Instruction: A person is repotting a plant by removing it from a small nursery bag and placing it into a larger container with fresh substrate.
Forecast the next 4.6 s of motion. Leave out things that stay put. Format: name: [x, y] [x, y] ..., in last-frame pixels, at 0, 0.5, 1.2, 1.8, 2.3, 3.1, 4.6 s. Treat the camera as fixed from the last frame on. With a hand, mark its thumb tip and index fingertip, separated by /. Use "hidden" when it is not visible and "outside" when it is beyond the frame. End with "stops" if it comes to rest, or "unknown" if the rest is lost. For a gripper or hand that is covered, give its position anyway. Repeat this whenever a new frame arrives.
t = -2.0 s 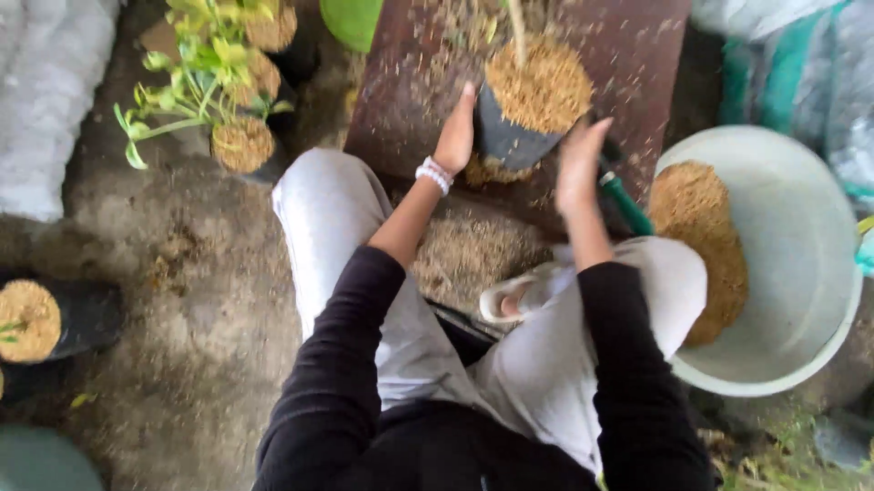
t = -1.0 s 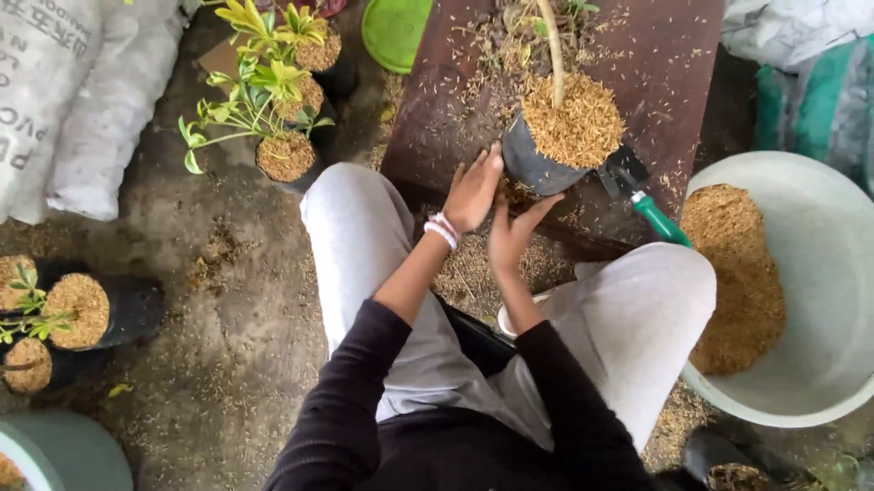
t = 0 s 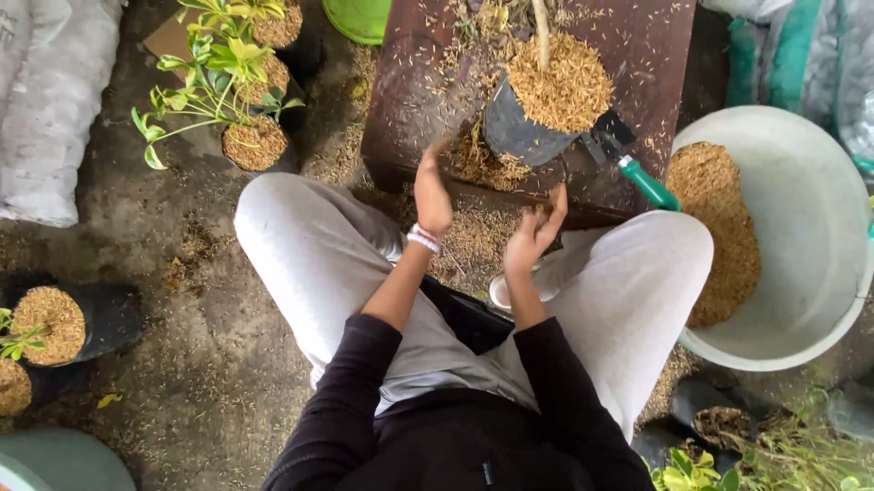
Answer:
variegated plant in black nursery bag: [549, 98] [549, 98] [549, 98] [549, 98] [544, 109] [593, 1] [449, 119]
left hand: [431, 155]/[448, 134] [517, 209]/[506, 183] [542, 161]/[556, 178] [481, 87]/[486, 91] [496, 42]/[513, 54] outside [371, 85]/[392, 85]
right hand: [527, 207]/[564, 182] [512, 198]/[533, 174] [586, 134]/[572, 145] [568, 53]/[579, 49] [602, 112]/[594, 109] outside [515, 184]/[507, 145]

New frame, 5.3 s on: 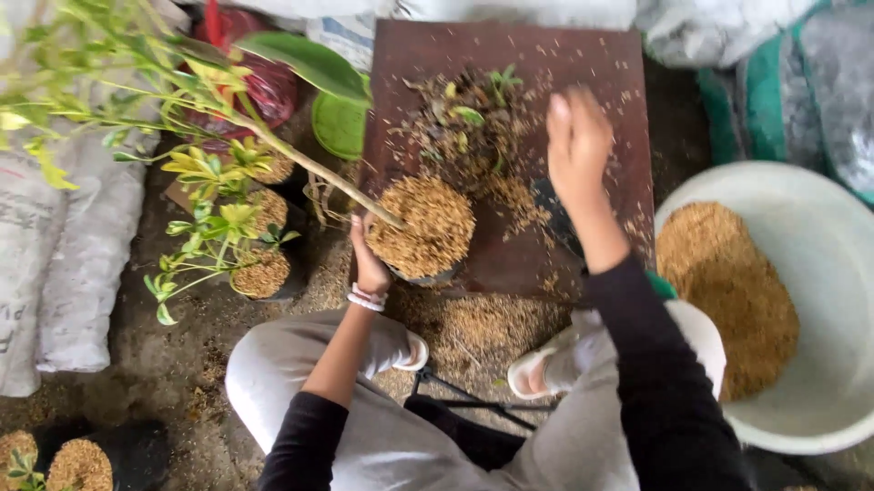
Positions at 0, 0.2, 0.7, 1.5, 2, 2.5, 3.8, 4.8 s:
variegated plant in black nursery bag: [421, 232] [424, 233] [462, 229] [464, 233] [465, 234] [453, 252] [450, 256] [461, 245]
green-handled trowel: [574, 235] [574, 235] [574, 235] [574, 235] [574, 235] [574, 235] [574, 235] [602, 200]
left hand: [349, 224]/[376, 205] [354, 214]/[380, 197] [388, 206]/[414, 189] [398, 202]/[432, 186] [400, 200]/[432, 182] [411, 252]/[423, 234] [414, 248]/[411, 239] [416, 238]/[421, 245]
right hand: [539, 103]/[538, 113] [494, 189]/[500, 136] [467, 284]/[478, 213] [454, 315]/[455, 246] [435, 289]/[439, 243] [459, 219]/[462, 208] [497, 218]/[496, 205] [618, 144]/[643, 134]

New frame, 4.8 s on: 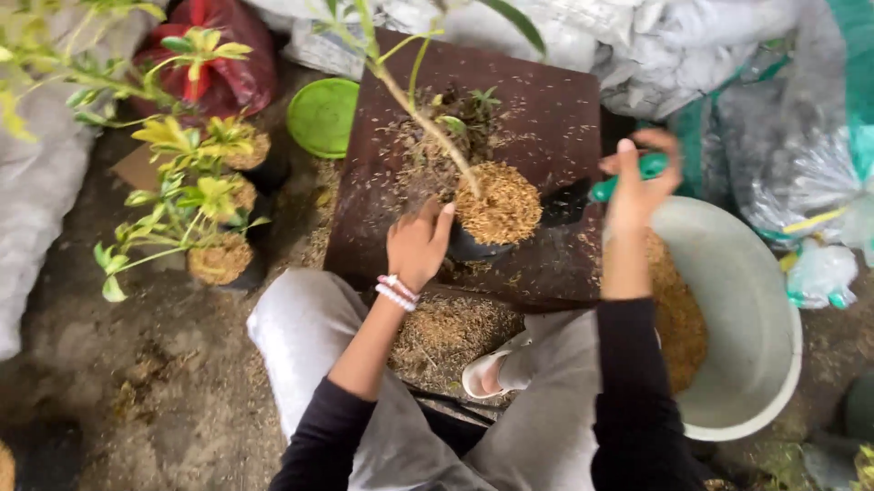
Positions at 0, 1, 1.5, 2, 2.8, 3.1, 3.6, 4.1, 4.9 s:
variegated plant in black nursery bag: [493, 211] [491, 208] [499, 218] [492, 225] [511, 216] [512, 224] [505, 227] [519, 218] [510, 224]
green-handled trowel: [598, 191] [549, 172] [548, 179] [518, 182] [598, 130] [602, 142] [609, 125] [605, 136] [573, 113]
left hand: [452, 203]/[444, 216] [457, 212]/[460, 231] [468, 219]/[466, 239] [466, 218]/[466, 242] [451, 187]/[480, 176] [485, 158]/[501, 148] [487, 163]/[499, 160] [491, 145]/[521, 161] [461, 158]/[477, 157]
right hand: [625, 138]/[646, 131] [549, 155]/[563, 163] [527, 140]/[534, 183] [498, 143]/[508, 190] [589, 89]/[590, 102] [588, 98]/[590, 122] [594, 82]/[593, 122] [582, 100]/[588, 145] [549, 84]/[551, 110]

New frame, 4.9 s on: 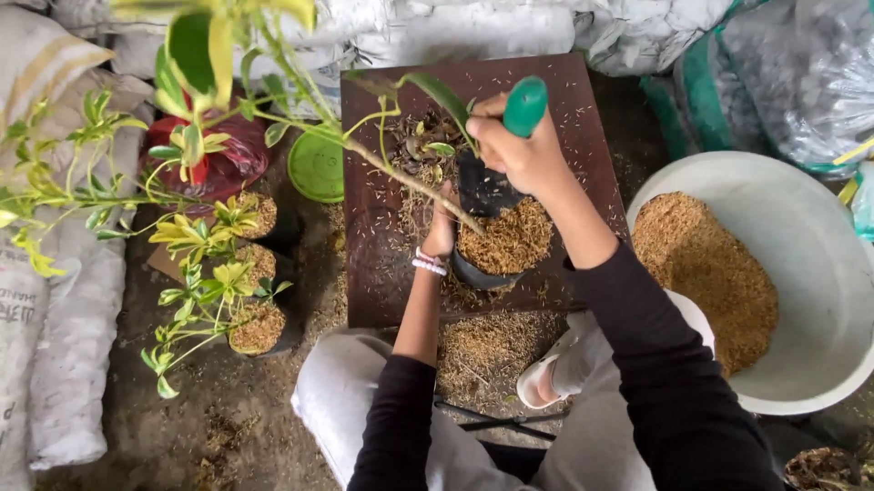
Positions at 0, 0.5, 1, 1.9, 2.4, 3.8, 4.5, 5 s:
variegated plant in black nursery bag: [501, 241] [481, 247] [488, 260] [491, 252] [496, 243] [482, 243] [492, 251] [498, 253]
green-handled trowel: [503, 147] [565, 141] [505, 201] [533, 181] [547, 187] [612, 149] [520, 118] [498, 149]
left hand: [433, 192]/[452, 183] [425, 185]/[458, 181] [451, 183]/[461, 168] [452, 182]/[485, 190] [455, 180]/[484, 179] [424, 247]/[439, 220] [429, 255]/[447, 227] [426, 254]/[450, 225]
right hand: [473, 124]/[481, 148] [540, 108]/[560, 159] [472, 170]/[484, 202] [511, 145]/[531, 186] [517, 159]/[530, 171] [734, 110]/[725, 63] [603, 37]/[556, 23] [565, 56]/[513, 74]

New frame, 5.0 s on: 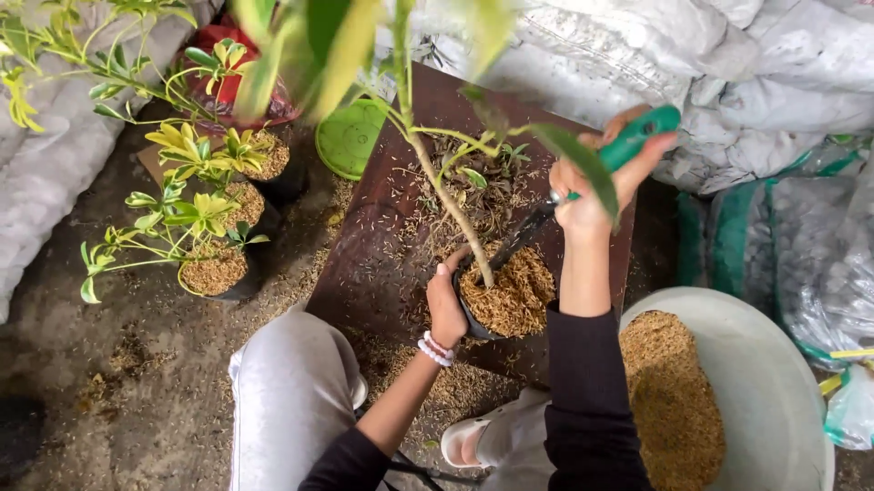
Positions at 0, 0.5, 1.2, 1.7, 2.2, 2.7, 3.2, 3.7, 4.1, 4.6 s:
variegated plant in black nursery bag: [505, 291] [502, 289] [502, 283] [501, 277] [500, 278] [500, 281] [500, 272] [506, 286] [497, 293] [492, 281]
green-handled trowel: [567, 195] [608, 174] [563, 173] [629, 247] [579, 289] [552, 297] [633, 303] [596, 288] [611, 283] [658, 250]
left hand: [436, 259]/[471, 241] [439, 260]/[469, 241] [438, 259]/[464, 237] [439, 263]/[465, 238] [438, 270]/[464, 237] [434, 271]/[462, 238] [437, 268]/[461, 238] [443, 268]/[473, 244] [467, 229]/[490, 226] [475, 200]/[497, 200]
right hand: [685, 138]/[617, 130] [731, 127]/[678, 118] [670, 133]/[616, 117] [787, 283]/[720, 232] [697, 349]/[635, 285] [619, 378]/[611, 299] [759, 426]/[733, 302] [714, 336]/[674, 275] [721, 315]/[677, 264] [825, 290]/[745, 233]

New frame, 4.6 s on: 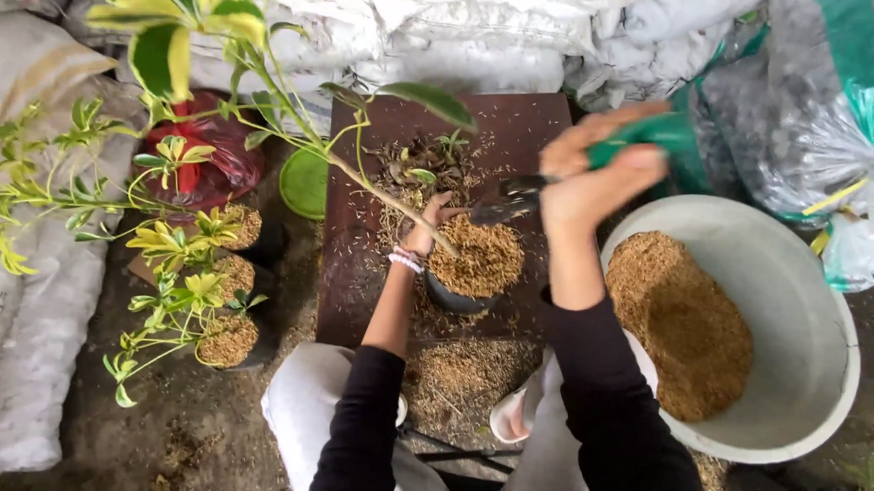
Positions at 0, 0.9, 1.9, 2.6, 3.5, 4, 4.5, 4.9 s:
variegated plant in black nursery bag: [474, 263] [480, 268] [460, 258] [460, 263] [451, 265] stops
green-handled trowel: [560, 177] [541, 189] [525, 240] [521, 265] stops
left hand: [429, 196]/[451, 189] [447, 202]/[461, 186] [383, 248]/[408, 227] [378, 240]/[416, 220] [381, 247]/[414, 227] [385, 256]/[408, 233] [386, 254]/[406, 226] [370, 262]/[406, 226]
right hand: [672, 157]/[612, 135] [589, 181]/[554, 160] [534, 182]/[545, 189] [498, 235]/[471, 202] [448, 280]/[442, 226] [445, 242]/[437, 230] [447, 259]/[419, 213] [433, 321]/[415, 278]

